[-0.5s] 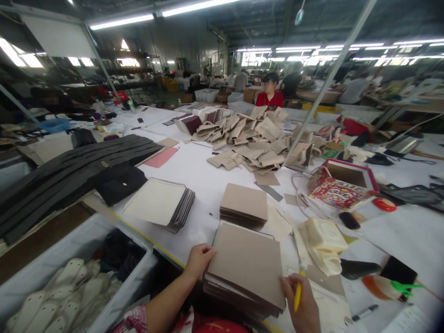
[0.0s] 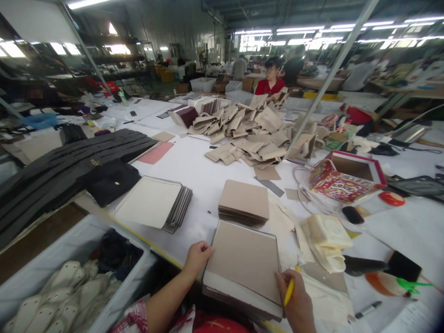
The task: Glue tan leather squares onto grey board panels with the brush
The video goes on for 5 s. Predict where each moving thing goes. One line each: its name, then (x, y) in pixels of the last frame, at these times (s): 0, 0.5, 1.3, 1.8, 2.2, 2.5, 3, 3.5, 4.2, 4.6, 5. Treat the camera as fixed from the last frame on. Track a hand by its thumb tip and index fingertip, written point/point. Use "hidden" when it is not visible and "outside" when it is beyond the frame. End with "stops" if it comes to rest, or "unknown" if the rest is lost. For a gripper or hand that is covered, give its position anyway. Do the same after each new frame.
yellow-handled glue brush: (290, 290) (287, 284) (284, 278) (286, 278) (287, 279) (284, 278) (259, 260) (259, 233) (366, 312) (304, 324) outside
left hand: (213, 248)/(210, 254) (215, 249)/(211, 257) (215, 248)/(212, 256) (213, 249)/(210, 253) (213, 250)/(210, 255) (214, 250)/(209, 256) (247, 262)/(246, 240) (250, 281)/(253, 268) (248, 281)/(254, 271) (250, 284)/(256, 272) (261, 285)/(265, 267)
right hand: (278, 276)/(284, 276) (279, 273)/(284, 274) (277, 271)/(282, 271) (274, 269)/(280, 269) (277, 270)/(281, 270) (279, 273)/(283, 271) (256, 252)/(254, 246) (257, 224)/(252, 227) (350, 293)/(342, 281) (301, 325)/(295, 319) (335, 317)/(336, 315)

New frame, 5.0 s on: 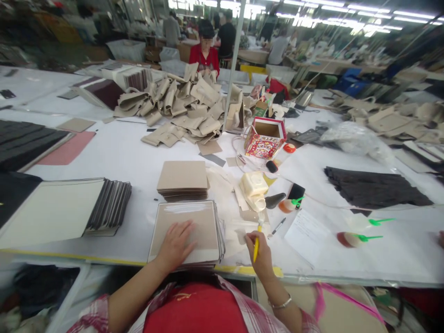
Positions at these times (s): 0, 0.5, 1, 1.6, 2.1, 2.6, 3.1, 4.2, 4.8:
yellow-handled glue brush: (257, 245) (232, 222) (215, 208) (211, 207) (211, 208) (210, 208) (198, 212) (189, 224) (216, 231)
grey board panel: (54, 212) (54, 212) (54, 212) (54, 212) (54, 212) (54, 212) (54, 212) (60, 207) (184, 233)
translucent white strip: (243, 237) (197, 243) (186, 210) (186, 206) (187, 206) (187, 206) (186, 206) (186, 206) hidden
left hand: (195, 241)/(198, 226) (201, 233)/(202, 237) (164, 216)/(164, 220) (161, 204)/(159, 210) (163, 203)/(160, 211) (164, 204)/(161, 211) (178, 216)/(178, 202) (63, 235)/(71, 228) (185, 265)/(188, 251)
right hand: (248, 238)/(250, 236) (221, 222)/(226, 216) (207, 204)/(213, 204) (203, 203)/(209, 201) (206, 203)/(209, 201) (206, 204)/(208, 200) (196, 210)/(196, 201) (179, 224)/(182, 213) (210, 229)/(209, 225)

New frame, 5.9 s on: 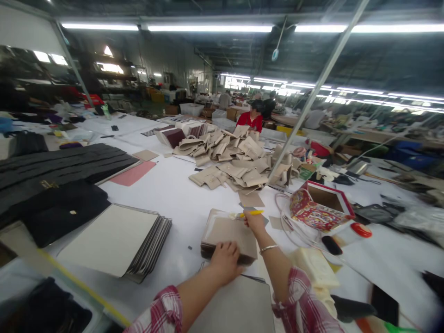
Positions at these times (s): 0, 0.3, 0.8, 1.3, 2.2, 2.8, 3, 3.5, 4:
yellow-handled glue brush: (265, 249) (262, 231) (311, 299) (330, 316) outside outside outside outside outside
tan leather square: (231, 235) (231, 235) (231, 237) (235, 237) outside (232, 325) stops
left hand: (245, 269)/(240, 249) (240, 261)/(239, 248) (235, 261)/(235, 245) (238, 252)/(236, 244) (194, 316)/(195, 318) (193, 306)/(189, 316) (193, 306)/(188, 317) (196, 309)/(189, 322) (194, 306)/(189, 317)

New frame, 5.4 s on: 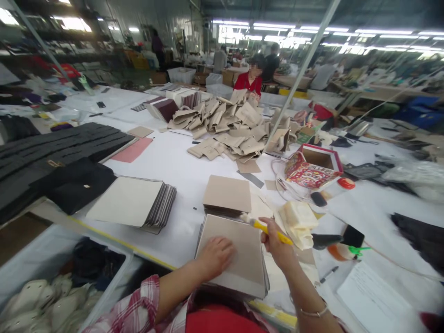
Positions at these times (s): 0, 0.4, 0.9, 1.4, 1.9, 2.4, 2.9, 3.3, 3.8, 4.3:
yellow-handled glue brush: (268, 231) (245, 226) (301, 285) (275, 298) (321, 291) (283, 258) (262, 238) (261, 235) (261, 235) (266, 235)
translucent white strip: hidden hidden hidden hidden (289, 273) (253, 263) (232, 228) stops
left hand: (228, 260)/(234, 251) (231, 264)/(234, 253) (231, 264)/(234, 253) (232, 264)/(235, 254) (262, 275)/(262, 250) (244, 273)/(245, 273) (211, 220)/(208, 225) (210, 219)/(207, 223) (212, 219)/(208, 224) (211, 219)/(207, 216)
right hand: (267, 224)/(259, 222) (239, 221)/(238, 225) (294, 278)/(291, 270) (276, 300)/(269, 292) (303, 281)/(307, 275) (272, 251)/(275, 247) (255, 232)/(259, 230) (255, 229)/(258, 227) stops

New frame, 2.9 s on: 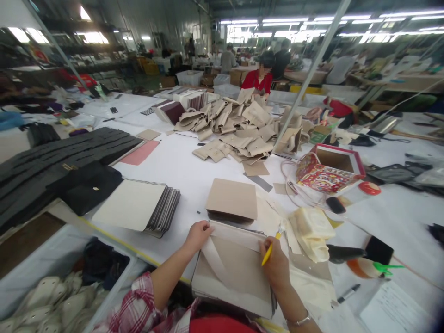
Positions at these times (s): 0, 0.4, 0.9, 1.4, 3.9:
yellow-handled glue brush: (269, 251) (268, 247) (269, 247) (274, 248) (355, 249)
left hand: (213, 228)/(211, 233) (213, 226)/(210, 230) (215, 226)/(210, 231) (214, 226)/(210, 223) (252, 272)/(252, 258)
right hand: (262, 243)/(266, 241) (261, 240)/(265, 237) (263, 239)/(266, 236) (263, 241)/(265, 235) (347, 254)/(345, 260)

